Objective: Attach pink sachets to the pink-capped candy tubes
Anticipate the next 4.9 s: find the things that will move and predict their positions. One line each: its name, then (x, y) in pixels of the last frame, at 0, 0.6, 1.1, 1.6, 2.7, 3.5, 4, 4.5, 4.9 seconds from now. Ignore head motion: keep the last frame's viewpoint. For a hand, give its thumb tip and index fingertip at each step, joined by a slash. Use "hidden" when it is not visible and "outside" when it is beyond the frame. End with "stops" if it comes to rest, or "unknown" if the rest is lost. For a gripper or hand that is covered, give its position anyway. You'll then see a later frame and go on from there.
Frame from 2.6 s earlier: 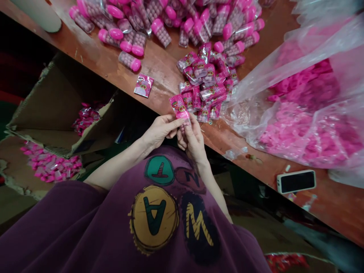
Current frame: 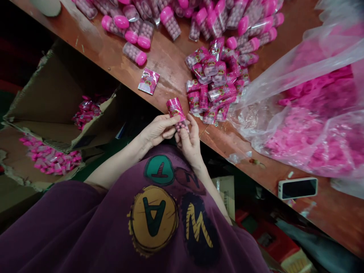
pink-capped candy tube: (181, 122) (181, 118) (179, 120) (180, 123) (183, 117) (188, 79) stops
pink printed sachet sleeve: (175, 108) (179, 107) (176, 109) (177, 114) (182, 115) (188, 79) stops
pink-capped candy tube: (135, 54) (135, 54) (135, 54) (135, 54) (135, 54) (135, 54) (140, 41) (186, 66) (178, 105)
small stack of pink sachets: (149, 81) (149, 81) (149, 81) (149, 81) (149, 81) (149, 81) (149, 81) (149, 81) (158, 86)
left hand: (185, 116)/(179, 125) (186, 112)/(181, 123) (184, 111)/(177, 123) (184, 117)/(183, 129) (190, 118)/(183, 129) (194, 90)/(193, 107) (152, 99)/(156, 87) (161, 99)/(161, 88) (160, 101)/(164, 94)
right hand: (182, 128)/(186, 113) (179, 128)/(186, 111) (178, 129)/(186, 110) (180, 128)/(184, 113) (180, 124)/(184, 110) (176, 54)/(170, 51) (140, 45)/(142, 38) (184, 73)/(188, 56) (177, 103)/(177, 102)

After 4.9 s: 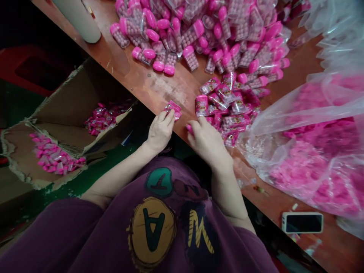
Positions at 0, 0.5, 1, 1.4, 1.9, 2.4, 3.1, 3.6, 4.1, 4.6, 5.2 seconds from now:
pink-capped candy tube: (190, 129) (200, 118) (192, 109) (192, 106) (196, 131) (203, 136) (203, 144) (193, 146) (189, 147) (188, 145) (184, 144)
pink printed sachet sleeve: hidden hidden (171, 115) (159, 113) (181, 127) (186, 134) (183, 130) (182, 130) (185, 131) (187, 129) (180, 128)
left hand: (173, 122)/(177, 115) (181, 122)/(181, 116) (173, 115)/(170, 122) (161, 109)/(158, 117) (185, 128)/(178, 133) (193, 132)/(186, 138) (185, 123)/(178, 135) (183, 121)/(177, 135) (186, 123)/(181, 137) (195, 136)/(188, 145) (190, 135)/(183, 142)
right hand: (190, 127)/(189, 125) (187, 111)/(194, 114) (180, 109)/(184, 107) (183, 102)/(186, 98) (181, 128)/(188, 119) (190, 133)/(195, 124) (200, 137)/(202, 135) (199, 142)/(197, 131) (194, 144)/(191, 133) (188, 146)/(194, 132) (187, 147)/(191, 134)

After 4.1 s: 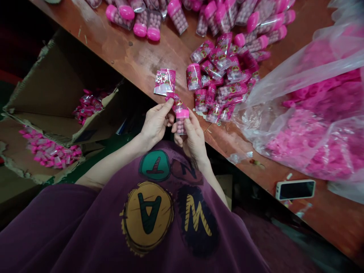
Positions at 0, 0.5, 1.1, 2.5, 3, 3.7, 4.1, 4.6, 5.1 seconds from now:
pink-capped candy tube: (182, 121) (181, 120) (177, 120) (177, 121) (177, 115) (204, 86) hidden hidden hidden
pink printed sachet sleeve: (175, 103) (178, 101) (170, 100) (172, 102) (173, 105) (205, 83) hidden hidden hidden
left hand: (175, 93)/(172, 112) (186, 107)/(180, 119) (181, 107)/(175, 117) (178, 109)/(176, 120) (181, 106)/(176, 120) (186, 109)/(188, 110) (162, 96)/(165, 89) (163, 93)/(163, 85) (164, 78)/(160, 87)
right hand: (186, 116)/(183, 107) (180, 120)/(187, 106) (179, 121)/(183, 108) (177, 120)/(182, 108) (176, 120)/(182, 108) (207, 95)/(212, 84) (173, 78)/(177, 76) (171, 71)/(178, 77) (168, 73)/(172, 67)

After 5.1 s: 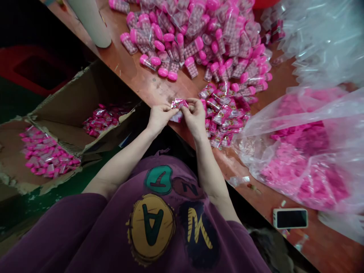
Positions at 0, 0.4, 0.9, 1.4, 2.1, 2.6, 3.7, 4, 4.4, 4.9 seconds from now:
pink-capped candy tube: (191, 67) (191, 67) (191, 67) (191, 67) (187, 106) (204, 127) (197, 144) (197, 143) (194, 141) (192, 144)
pink printed sachet sleeve: (179, 105) (163, 109) (171, 104) (157, 89) (171, 108) (187, 130) stops
left hand: (179, 109)/(174, 115) (165, 105)/(162, 112) (177, 102)/(168, 112) (161, 88)/(153, 97) (174, 107)/(167, 115) (194, 128)/(183, 135) (192, 123)/(182, 134) (192, 123)/(183, 133) (196, 128)/(187, 137) (198, 134)/(190, 145)
right hand: (182, 105)/(185, 101) (183, 106)/(183, 103) (175, 104)/(175, 113) unknown

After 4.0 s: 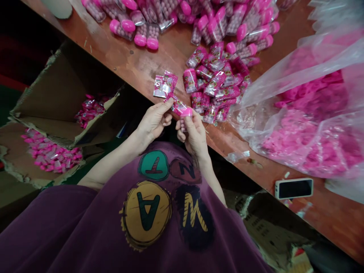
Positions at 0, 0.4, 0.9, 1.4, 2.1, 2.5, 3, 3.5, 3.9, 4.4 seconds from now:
pink-capped candy tube: (185, 118) (183, 117) (180, 119) (179, 121) (180, 122) (176, 117) (177, 112) (217, 74) hidden hidden
pink printed sachet sleeve: (177, 105) (175, 103) (173, 104) (172, 104) (174, 106) (166, 99) (176, 108) (217, 75) hidden hidden
left hand: (177, 95)/(169, 109) (181, 100)/(174, 112) (184, 106)/(178, 120) (183, 107)/(177, 121) (185, 115)/(179, 126) (181, 108)/(176, 120) (182, 110)/(177, 125) (162, 94)/(166, 99) (165, 99)/(169, 96) (165, 102)/(168, 96)
right hand: (186, 114)/(185, 109) (180, 117)/(184, 107) (179, 119)/(184, 106) (177, 122)/(183, 106) (178, 121)/(182, 106) (177, 123)/(184, 108) (180, 118)/(182, 109) (204, 78)/(217, 63) (175, 78)/(174, 75) (175, 79)/(173, 79)

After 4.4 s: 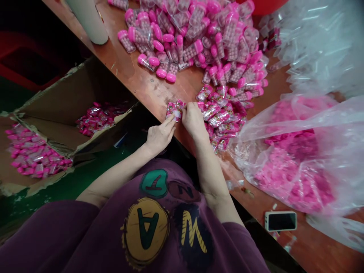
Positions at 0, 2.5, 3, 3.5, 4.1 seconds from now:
small stack of pink sachets: (175, 110) hidden hidden (180, 116) (179, 117)
smartphone in white case: (281, 221) (281, 221) (290, 222) (265, 215) (227, 172)
right hand: (185, 109)/(183, 107) (291, 120)/(292, 117) (275, 208)/(291, 231) (260, 217)/(277, 216) (223, 186)/(237, 173)

